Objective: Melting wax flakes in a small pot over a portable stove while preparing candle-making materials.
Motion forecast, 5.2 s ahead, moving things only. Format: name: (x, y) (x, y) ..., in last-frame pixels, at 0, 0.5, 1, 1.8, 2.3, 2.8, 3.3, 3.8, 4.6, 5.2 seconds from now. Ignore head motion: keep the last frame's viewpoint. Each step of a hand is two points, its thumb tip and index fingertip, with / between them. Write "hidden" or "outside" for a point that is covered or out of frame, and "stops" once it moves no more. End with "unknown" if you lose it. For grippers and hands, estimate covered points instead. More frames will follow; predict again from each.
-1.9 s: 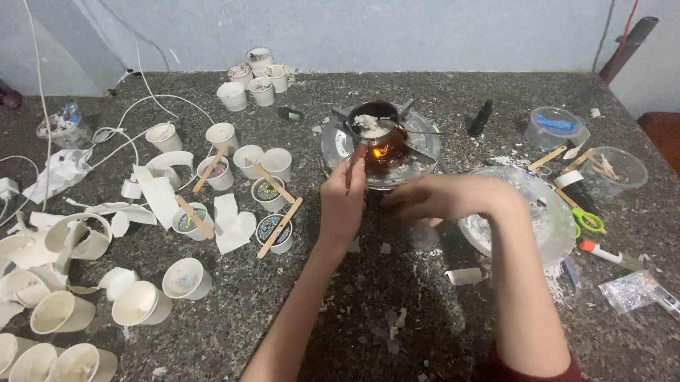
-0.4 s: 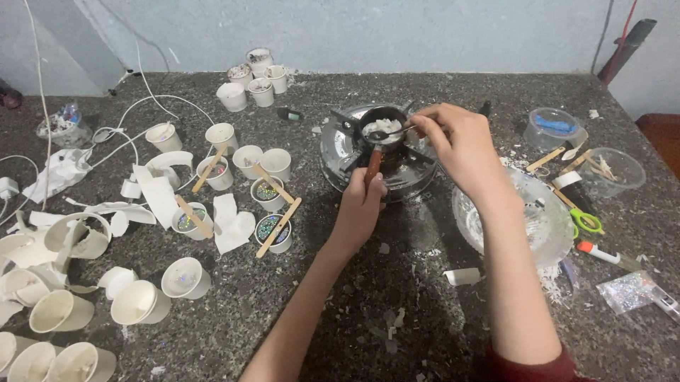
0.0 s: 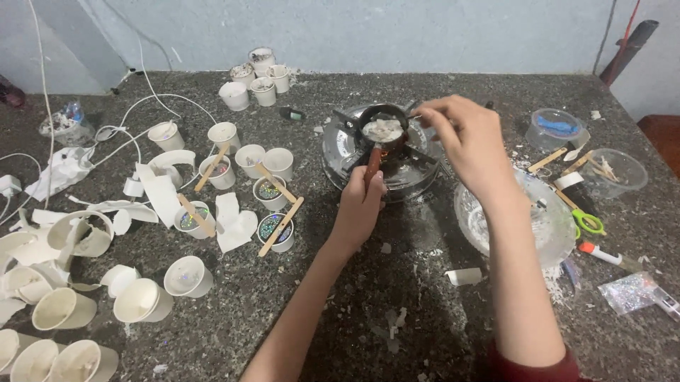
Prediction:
metal spoon: (406, 120) (403, 134) (402, 135) (406, 129) (401, 130) (404, 127) (408, 135) (406, 121) stops
right hand: (428, 107)/(419, 114) (424, 112)/(420, 125) (415, 120)/(412, 130) (424, 113)/(418, 123) (417, 112)/(411, 123) (416, 114)/(410, 122) (429, 115)/(423, 125) (425, 115)/(414, 115) (445, 110)/(427, 118) (441, 108)/(421, 115)

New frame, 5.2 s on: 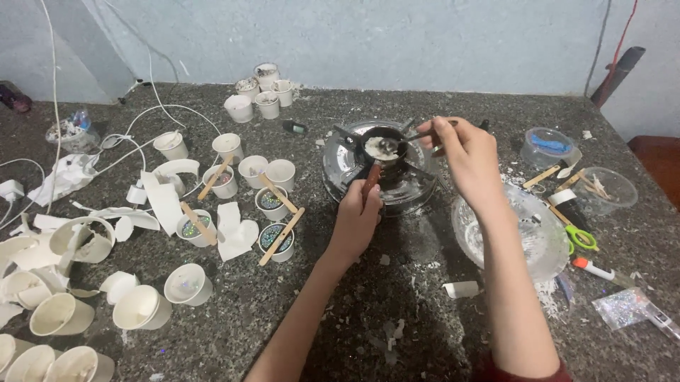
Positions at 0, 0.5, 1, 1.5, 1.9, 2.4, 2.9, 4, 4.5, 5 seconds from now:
metal spoon: (409, 139) (413, 141) (413, 137) (399, 151) (396, 152) (406, 131) (396, 149) (405, 142) (409, 136) (408, 144)
right hand: (439, 124)/(420, 130) (440, 128)/(423, 135) (448, 119)/(431, 129) (417, 132)/(408, 144) (408, 140)/(401, 149) (424, 125)/(414, 132) (417, 129)/(406, 141) (427, 127)/(414, 136) (446, 116)/(426, 128) (431, 125)/(417, 137)

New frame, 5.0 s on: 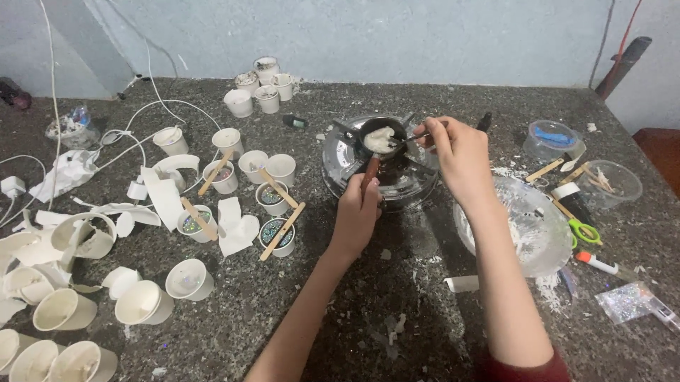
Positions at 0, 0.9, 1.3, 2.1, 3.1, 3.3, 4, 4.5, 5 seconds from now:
metal spoon: (410, 138) (413, 125) (415, 133) (410, 135) (403, 132) (408, 134) (397, 130) (404, 139) (400, 137)
right hand: (433, 118)/(419, 131) (442, 108)/(422, 120) (446, 115)/(426, 126) (438, 111)/(420, 124) (423, 121)/(411, 130) (429, 117)/(417, 131) (421, 121)/(408, 128) (425, 115)/(411, 132) (419, 120)/(404, 126)

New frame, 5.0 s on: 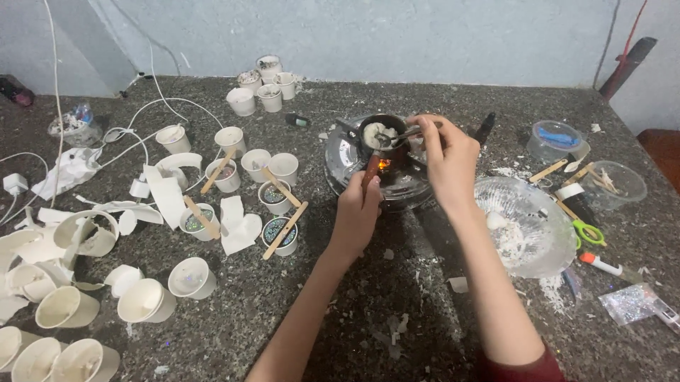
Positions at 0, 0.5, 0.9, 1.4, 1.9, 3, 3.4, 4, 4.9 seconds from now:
metal spoon: (404, 136) (411, 144) (411, 132) (419, 142) (401, 140) (415, 138) (410, 133) (414, 129) (405, 123)
left hand: (373, 180)/(381, 184) (375, 183)/(383, 188) (374, 183)/(382, 188) (375, 176)/(384, 183) (375, 178)/(383, 186) (374, 180)/(382, 185) (375, 181)/(383, 186) (370, 172)/(375, 181) (334, 129)/(345, 157)
right hand: (423, 119)/(408, 125) (429, 123)/(414, 140) (436, 117)/(422, 126) (434, 126)/(434, 130) (410, 126)/(402, 138) (432, 120)/(418, 135) (435, 115)/(415, 127) (435, 114)/(423, 123) (418, 122)/(409, 124)

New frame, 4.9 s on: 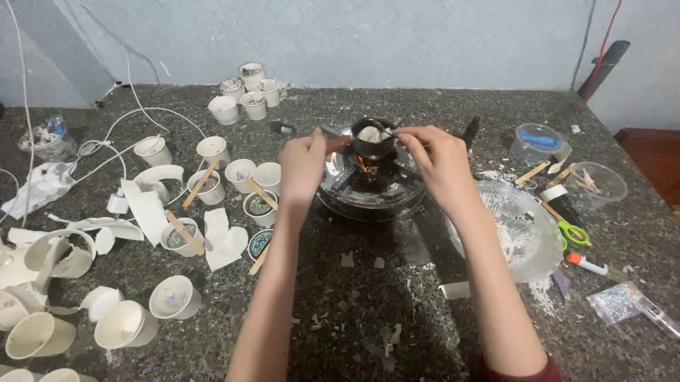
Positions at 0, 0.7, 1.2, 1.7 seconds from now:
left hand: (319, 139)/(332, 167) (310, 139)/(324, 166) (313, 137)/(324, 166) (317, 133)/(315, 168)
right hand: (404, 131)/(396, 133) (410, 126)/(405, 143) (399, 134)/(397, 152) (421, 120)/(410, 130)

